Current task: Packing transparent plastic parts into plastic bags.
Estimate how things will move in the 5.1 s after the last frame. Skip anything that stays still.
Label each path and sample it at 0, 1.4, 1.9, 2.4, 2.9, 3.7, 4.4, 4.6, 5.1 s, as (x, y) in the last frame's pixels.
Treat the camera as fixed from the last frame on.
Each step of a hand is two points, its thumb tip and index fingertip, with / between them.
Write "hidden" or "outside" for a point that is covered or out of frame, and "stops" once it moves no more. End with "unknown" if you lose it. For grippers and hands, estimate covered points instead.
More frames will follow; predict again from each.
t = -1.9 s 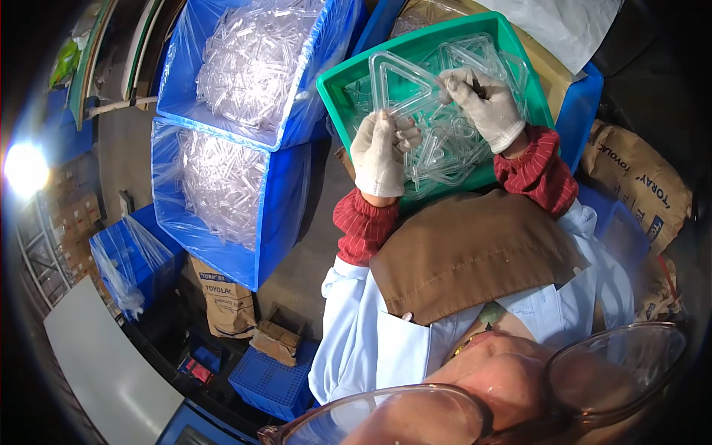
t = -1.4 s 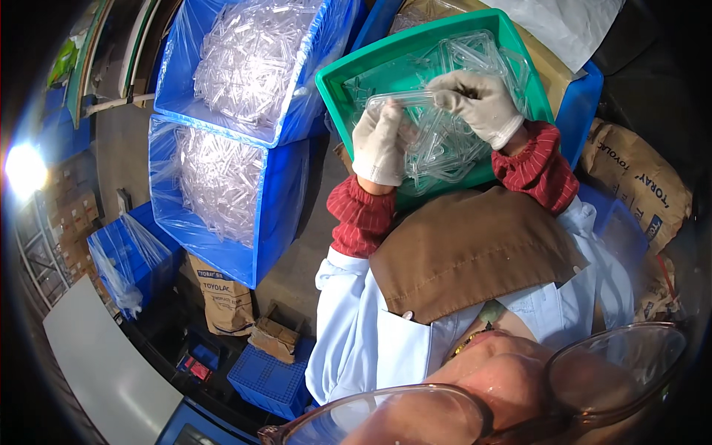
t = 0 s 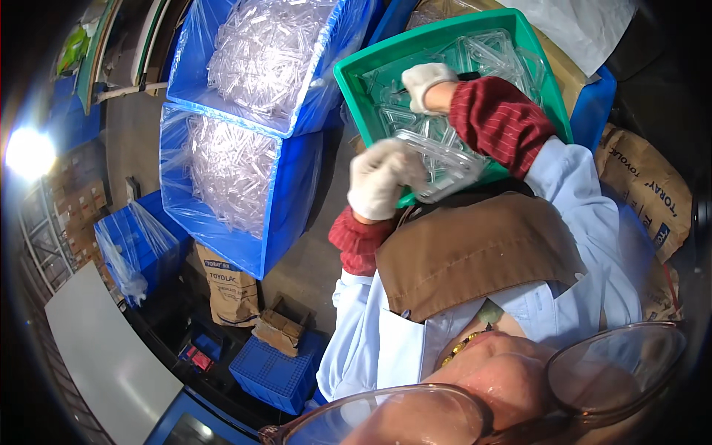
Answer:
small black trimming knife: (465, 77) (502, 102) (472, 111) hidden hidden (461, 110) (484, 101) (481, 120) (490, 110)
clear triangular plastic part: hidden (446, 106) (432, 112) (434, 104) (457, 128) (430, 119) (453, 119) (444, 117) (463, 133)
left hand: (397, 155)/(410, 152) (449, 128)/(432, 104) (397, 96)/(418, 115) (419, 104)/(438, 104) (437, 110)/(438, 107) (401, 101)/(417, 121) (432, 106)/(439, 108) (420, 102)/(430, 107) (450, 128)/(452, 129)
right hand: (421, 96)/(420, 89) (475, 116)/(472, 92) (480, 117)/(462, 103) (473, 90)/(459, 85) (453, 100)/(444, 88) (464, 115)/(454, 103) (460, 128)/(441, 77) (461, 158)/(438, 95) (472, 121)/(456, 115)

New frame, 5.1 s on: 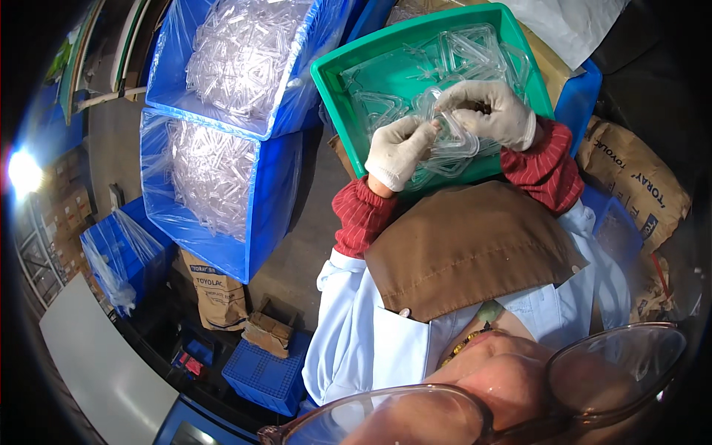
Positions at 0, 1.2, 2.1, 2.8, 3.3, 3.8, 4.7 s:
large green plastic tray: (432, 98) (432, 98) (432, 98) (431, 101) (453, 100) (503, 124) (488, 120)
small black trimming knife: (475, 107) (451, 111) hidden hidden hidden (635, 294) (565, 174)
clear triangular plastic part: (447, 130) (411, 99) hidden hidden hidden hidden hidden
clear triangular plastic part: hidden hidden hidden hidden (651, 127) (641, 285) hidden
left hand: (433, 124)/(435, 126) (385, 90)/(396, 94) (221, 167)/(222, 166) (385, 85)/(376, 75) (394, 82)/(389, 69) (516, 94)/(536, 61) (422, 107)/(430, 86)
right hand: (456, 118)/(440, 111) (454, 116)/(443, 104) (381, 80)/(381, 76) (417, 68)/(414, 61) (660, 110)/(652, 101) (648, 283)/(651, 272) (560, 175)/(554, 167)

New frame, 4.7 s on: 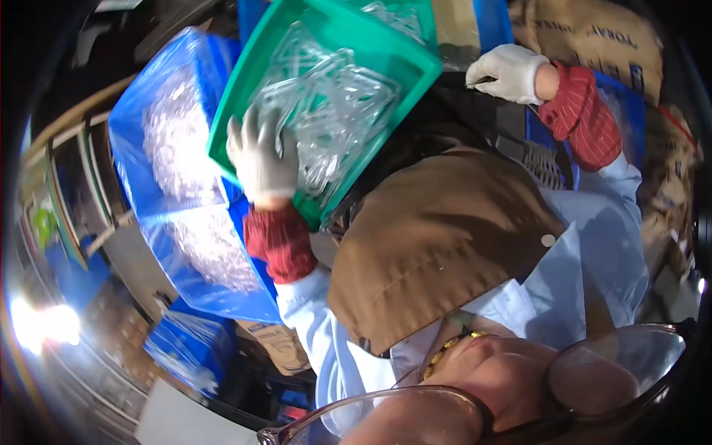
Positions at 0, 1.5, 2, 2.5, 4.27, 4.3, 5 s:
large green plastic tray: (320, 106) (324, 93) (323, 90) (320, 94) (327, 92) (326, 94) (331, 88)
left hand: (284, 130)/(276, 109) (324, 143)/(323, 126) (321, 137)/(322, 121) (319, 142)/(323, 123) (330, 134)/(331, 122) (330, 135)/(332, 124) (335, 129)/(334, 103)
right hand: (479, 85)/(470, 81) (415, 98)/(421, 96) (414, 101)/(420, 99) (412, 101)/(418, 99) (414, 102)/(420, 100) (415, 102)/(421, 100) (461, 125)/(468, 121)

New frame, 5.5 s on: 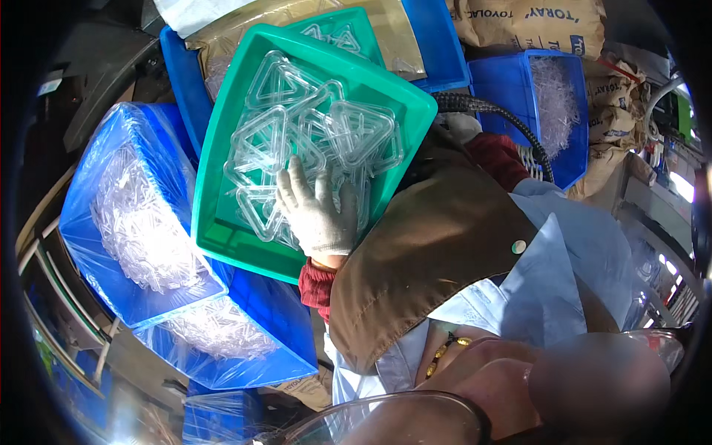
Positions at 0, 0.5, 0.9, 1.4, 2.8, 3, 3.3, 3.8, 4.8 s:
large green plastic tray: (306, 150) (300, 151) (294, 167) stops
small black trimming knife: hidden hidden (316, 149) (313, 124) (306, 199) (305, 200) (294, 207) (293, 213) (306, 191)
clear triangular plastic part: hidden (497, 110) (301, 182) (289, 175) (280, 224) (280, 221) (275, 231) (280, 234) (289, 231)
left hand: (342, 185)/(328, 162) (309, 203)/(297, 194) (311, 229)/(279, 230) (281, 212)/(255, 206) (255, 232)/(271, 221) (258, 230)/(275, 221) (257, 238)/(276, 229) (260, 235)/(271, 223) (291, 221)/(276, 196)
right hand: (437, 133)/(439, 121) (509, 110)/(511, 96) (318, 156)/(288, 150) (314, 127)/(299, 124) (316, 208)/(293, 196) (313, 211)/(291, 202) (305, 207)/(285, 206) (304, 219)/(284, 207) (299, 206)/(288, 221)

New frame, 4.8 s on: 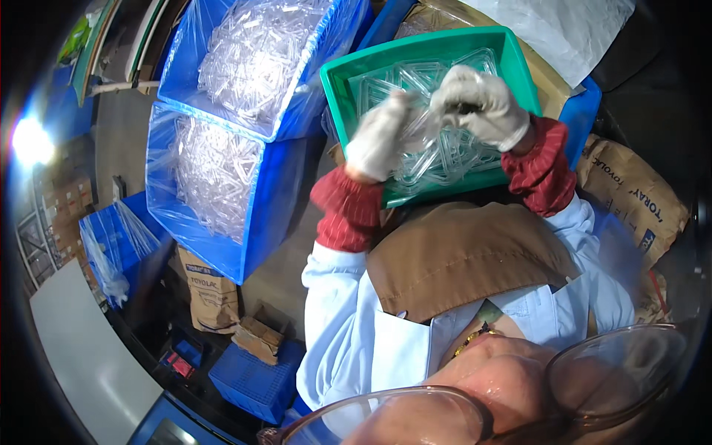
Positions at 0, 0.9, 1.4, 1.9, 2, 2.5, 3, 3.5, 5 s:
small black trimming knife: (467, 109) hidden hidden (440, 75) (446, 77) (487, 93) (463, 92) (438, 93) (465, 83)
clear triangular plastic part: (417, 125) (430, 123) (420, 116) (420, 153) (394, 153) hidden hidden hidden hidden
clear triangular plastic part: hidden hidden hidden (420, 90) (423, 83) (432, 78) (414, 114) (484, 180) hidden
left hand: (423, 123)/(426, 103) (408, 108)/(423, 121) (393, 109)/(406, 107) (404, 134)/(409, 144) (362, 131)/(373, 140) (239, 95)/(247, 91) (383, 96)/(401, 115) (476, 168)/(471, 166) (212, 163)/(228, 150)
right hand: (447, 115)/(439, 110) (456, 123)/(443, 111) (429, 77)/(427, 63) (437, 87)/(439, 74) (436, 85)/(440, 74) (454, 69)/(451, 76) (473, 116)/(453, 109) (447, 97)/(437, 89) (445, 83)/(434, 62)

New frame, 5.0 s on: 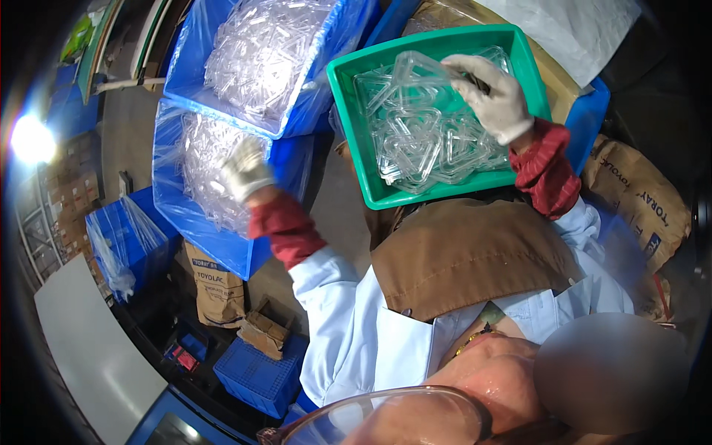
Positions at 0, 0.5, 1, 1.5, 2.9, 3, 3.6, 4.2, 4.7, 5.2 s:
small black trimming knife: (478, 83) hidden hidden hidden (474, 86) (476, 94) (486, 98) (471, 110) (462, 116) hidden
clear triangular plastic part: (416, 83) (424, 124) (413, 124) (479, 187) (315, 126) (321, 128) hidden hidden hidden hidden
clear triangular plastic part: hidden hidden hidden hidden hidden hidden (430, 85) (422, 111) (420, 127) (450, 155)
left hand: (219, 156)/(235, 143) (402, 108)/(415, 111) (378, 104)/(398, 110) (453, 146)/(449, 147) (314, 144)/(315, 137) (316, 149)/(318, 141) (341, 82)/(341, 72) (403, 102)/(410, 95) (381, 100)/(405, 119) (441, 134)/(444, 141)
right hand: (458, 83)/(448, 62) (447, 125)/(439, 103) (467, 105)/(455, 94) (449, 109)/(439, 101) (450, 93)/(453, 88) (443, 94)/(450, 93) (446, 87)/(444, 86) (446, 120)/(445, 118) (467, 121)/(455, 111) (454, 119)/(444, 112)

